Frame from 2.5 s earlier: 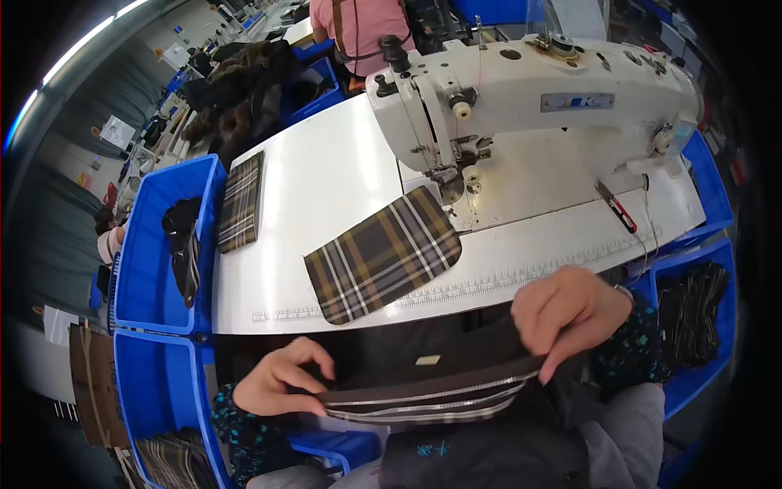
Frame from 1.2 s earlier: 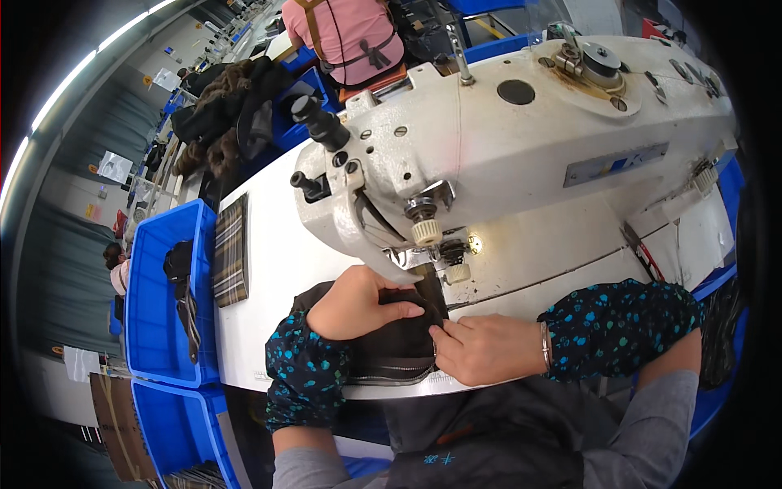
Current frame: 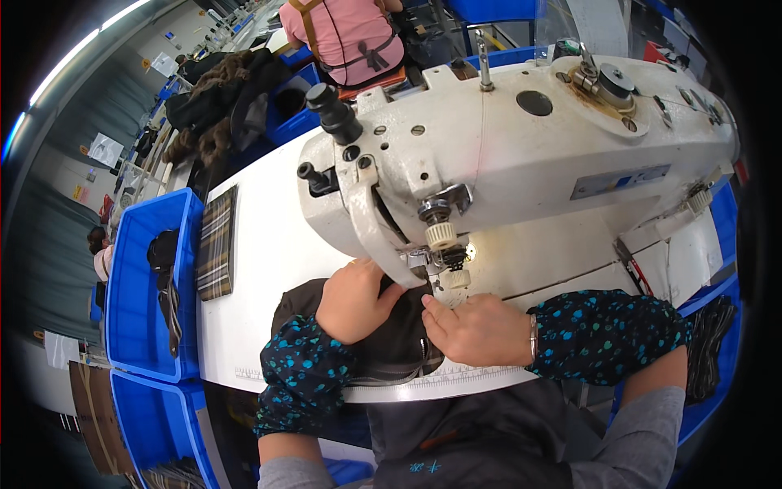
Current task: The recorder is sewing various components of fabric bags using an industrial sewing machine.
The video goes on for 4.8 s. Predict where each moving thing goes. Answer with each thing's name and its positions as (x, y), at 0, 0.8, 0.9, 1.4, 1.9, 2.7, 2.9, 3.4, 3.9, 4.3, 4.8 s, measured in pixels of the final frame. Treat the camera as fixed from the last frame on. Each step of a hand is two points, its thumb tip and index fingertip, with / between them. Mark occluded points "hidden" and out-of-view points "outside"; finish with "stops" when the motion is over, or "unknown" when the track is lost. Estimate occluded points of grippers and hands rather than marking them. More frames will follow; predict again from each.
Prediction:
dark brown zippered bag body: (373, 342) (371, 340) (370, 339) (371, 338) (368, 320) (349, 294) (348, 296) (348, 291) (338, 276) stops
plaid fabric panel: hidden hidden hidden hidden hidden (315, 336) (314, 337) (315, 336) (316, 316) stops
left hand: (403, 282)/(388, 274) (410, 270)/(391, 265) (409, 271)/(392, 266) (409, 267)/(396, 259) (409, 250)/(400, 245) (409, 342)/(428, 310) (412, 343)/(429, 309) (422, 334)/(433, 302) (422, 297)/(428, 266) (407, 307)/(418, 293) (412, 312)/(423, 296)
right hand: (446, 330)/(437, 313) (448, 329)/(437, 305) (449, 328)/(438, 305) (449, 324)/(437, 302) (450, 315)/(440, 296) (456, 361)/(458, 344) (455, 361)/(457, 344) (455, 353)/(459, 337) (450, 318)/(448, 308) (450, 323)/(446, 310) (453, 335)/(440, 321)

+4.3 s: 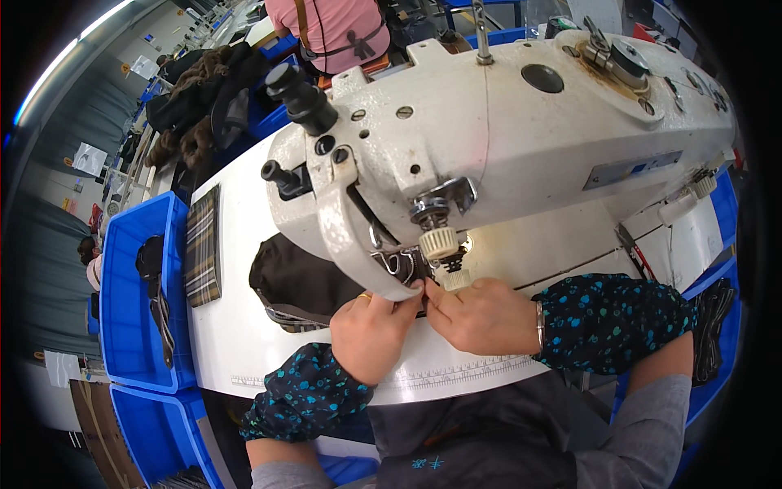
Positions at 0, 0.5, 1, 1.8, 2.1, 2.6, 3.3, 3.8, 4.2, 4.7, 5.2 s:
dark brown zippered bag body: (324, 281) (324, 281) (320, 277) (308, 287) (310, 292) (334, 293) (369, 360) (367, 339) (353, 334) (344, 305) (339, 305)
plaid fabric panel: (299, 326) (303, 325) (307, 324) hidden hidden (371, 378) (416, 374) (423, 350) (403, 319) (401, 284) (402, 279)
left hand: (401, 304)/(412, 289) (407, 309)/(417, 292) (400, 298)/(413, 273) (397, 285)/(408, 269) (412, 293)/(417, 270) (410, 293)/(409, 271) (417, 303)/(420, 263) (373, 275)/(372, 260) (322, 274)/(328, 256) (410, 330)/(428, 298) (402, 332)/(423, 307)
right hand: (448, 319)/(443, 306) (451, 330)/(437, 316) (442, 316)/(441, 308) (437, 308)/(438, 303) (441, 306)/(442, 300) (442, 302)/(437, 292) (450, 312)/(448, 306) (445, 295)/(448, 289) (445, 363)/(447, 358) (446, 351)/(453, 346) (447, 361)/(440, 342)

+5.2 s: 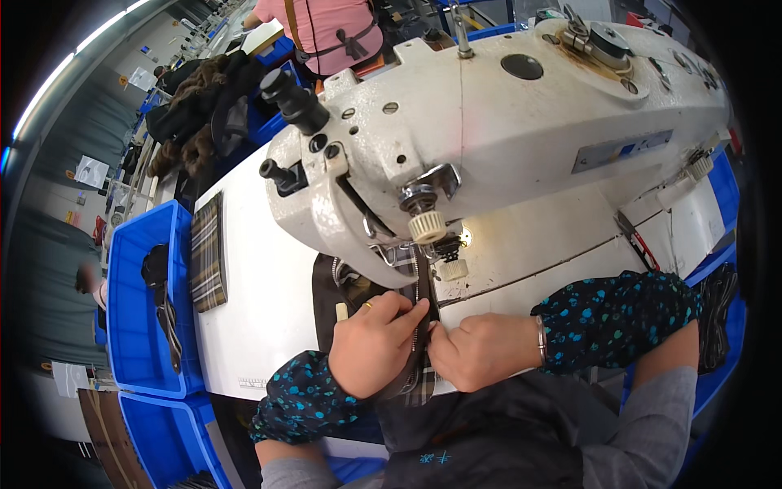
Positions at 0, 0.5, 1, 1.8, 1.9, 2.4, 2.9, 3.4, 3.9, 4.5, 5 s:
dark brown zippered bag body: (342, 303) (340, 299) (328, 277) (361, 290) (342, 277) (340, 268) (351, 274) (350, 273) (332, 255) (332, 262) (336, 262)
plaid fabric panel: (403, 275) (411, 364) (412, 331) (390, 316) (415, 340) (409, 294) (411, 293) (410, 288) hidden hidden hidden
left hand: (406, 327)/(425, 302) (412, 316)/(434, 290) (404, 284)/(415, 264) (359, 281)/(367, 267) (402, 317)/(416, 305) (412, 318)/(428, 306) (419, 348)/(437, 326) (423, 338)/(438, 316) (408, 285)/(423, 265) (403, 292)/(415, 272) (400, 290)/(420, 270)
right hand: (452, 355)/(443, 336) (455, 344)/(448, 320) (440, 324)/(435, 296) (451, 333)/(446, 328) (453, 334)/(453, 331) (457, 322)/(464, 323) (468, 358)/(468, 346) (467, 351)/(445, 330) (450, 301)/(433, 279) (447, 302)/(438, 287) (448, 300)/(437, 285)

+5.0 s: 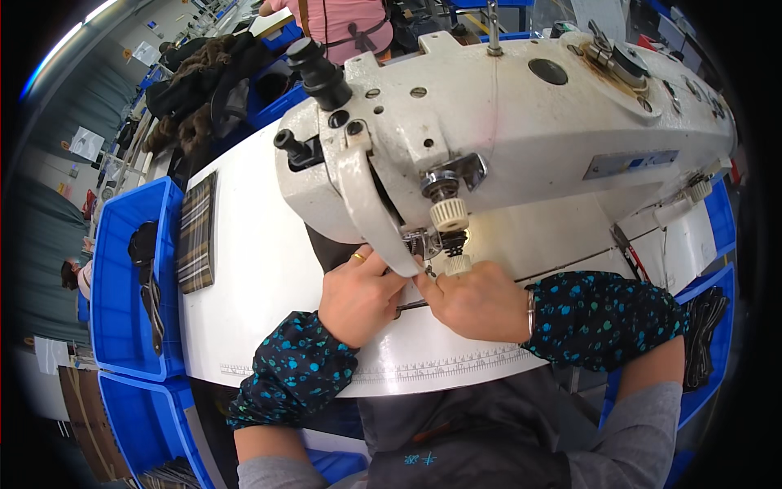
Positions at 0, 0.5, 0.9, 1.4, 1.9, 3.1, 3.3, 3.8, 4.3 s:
dark brown zippered bag body: (330, 251) (316, 249) (315, 257) (308, 269) (307, 265) (325, 282) (325, 278) (323, 276) (317, 266)
left hand: (394, 284)/(415, 265) (407, 279)/(413, 254) (394, 297)/(404, 262) (400, 297)/(411, 258) (398, 294)/(403, 253) (413, 297)/(422, 273) (411, 293)/(423, 264) (407, 293)/(417, 278) (394, 286)/(410, 261)
right hand: (441, 298)/(431, 281) (440, 298)/(443, 293) (440, 301)/(441, 292) (437, 302)/(431, 290) (434, 299)/(431, 288) (437, 327)/(435, 311) (438, 316)/(446, 307) (442, 319)/(437, 303) (442, 307)/(442, 297)

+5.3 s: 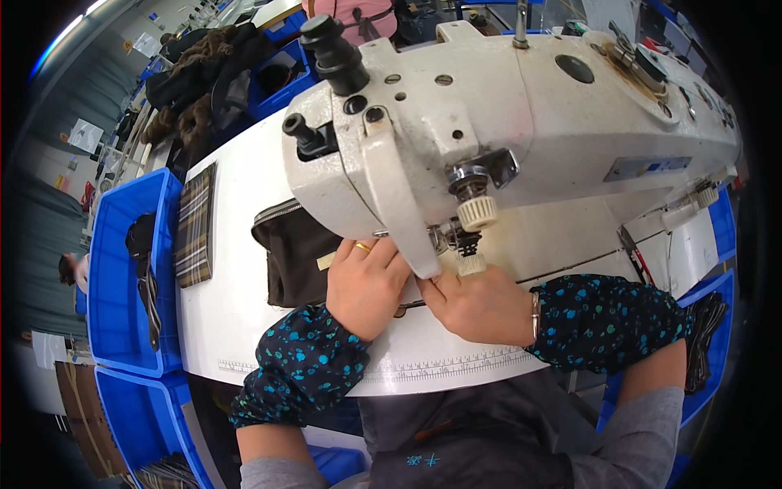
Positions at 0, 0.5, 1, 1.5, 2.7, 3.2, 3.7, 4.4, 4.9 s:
dark brown zippered bag body: (315, 252) (316, 256) (317, 250) (315, 246) (370, 345) (374, 349) (371, 330) (374, 321) (372, 297)
left hand: (400, 268)/(415, 246) (403, 272)/(421, 255) (400, 271)/(419, 250) (401, 265)/(415, 244) (401, 283)/(412, 254) (398, 288)/(416, 257) (415, 297)/(411, 282) (423, 294)/(422, 276) (423, 286)/(421, 264)
right hand: (443, 300)/(432, 277) (444, 303)/(440, 287) (445, 308)/(433, 285) (448, 304)/(432, 284) (432, 334)/(422, 319) (434, 347)/(422, 328) (446, 351)/(436, 330) (452, 333)/(446, 307) (449, 329)/(436, 313)

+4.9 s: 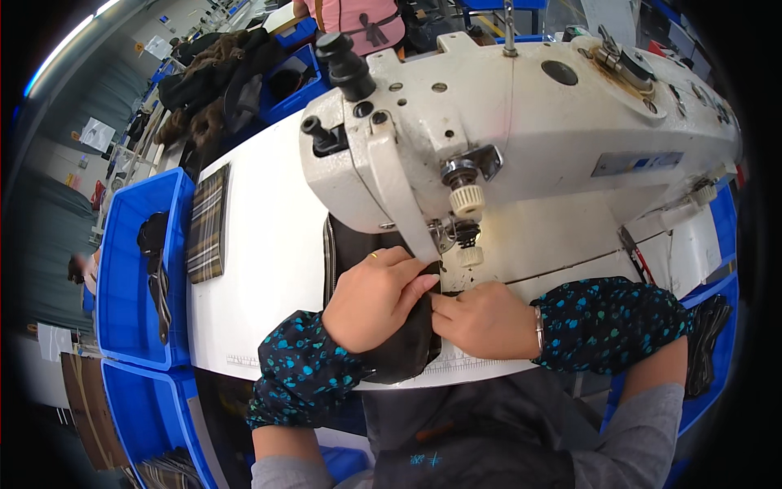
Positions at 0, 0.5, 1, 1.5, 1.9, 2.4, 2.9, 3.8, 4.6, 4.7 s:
dark brown zippered bag body: (379, 293) (378, 292) (386, 291) (371, 276) (358, 250) (381, 247) (353, 247) (319, 209) (331, 283) (332, 278)
left hand: (428, 282)/(426, 262) (400, 373)/(409, 350) (412, 383)/(424, 361) (425, 332)/(439, 300) (411, 289)/(429, 264) (396, 287)/(416, 269) (401, 283)/(419, 271) (374, 249)/(394, 231) (429, 289)/(413, 248) (421, 284)/(414, 249)
right hand: (453, 326)/(441, 310) (443, 377)/(435, 369) (451, 381)/(450, 368) (451, 360)/(453, 343) (444, 316)/(445, 299) (449, 288)/(442, 274) (453, 287)/(445, 280) (454, 272)/(454, 269) (512, 328)/(510, 325) (513, 330)/(510, 327)

